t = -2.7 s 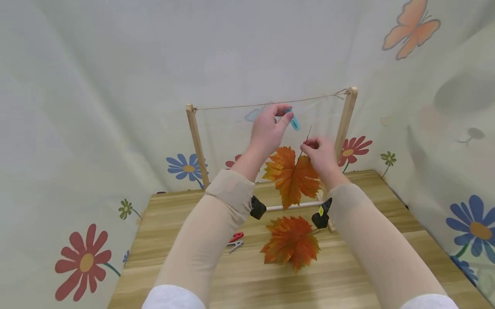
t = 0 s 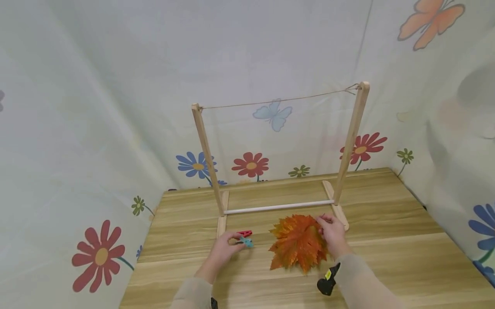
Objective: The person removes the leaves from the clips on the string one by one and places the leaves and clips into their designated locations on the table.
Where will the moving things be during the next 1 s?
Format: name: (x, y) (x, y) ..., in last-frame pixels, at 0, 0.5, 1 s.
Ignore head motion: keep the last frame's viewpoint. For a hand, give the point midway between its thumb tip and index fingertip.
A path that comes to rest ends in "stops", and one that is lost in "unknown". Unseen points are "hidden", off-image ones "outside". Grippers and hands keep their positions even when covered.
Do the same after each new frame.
left hand: (240, 238) (235, 248) (234, 251)

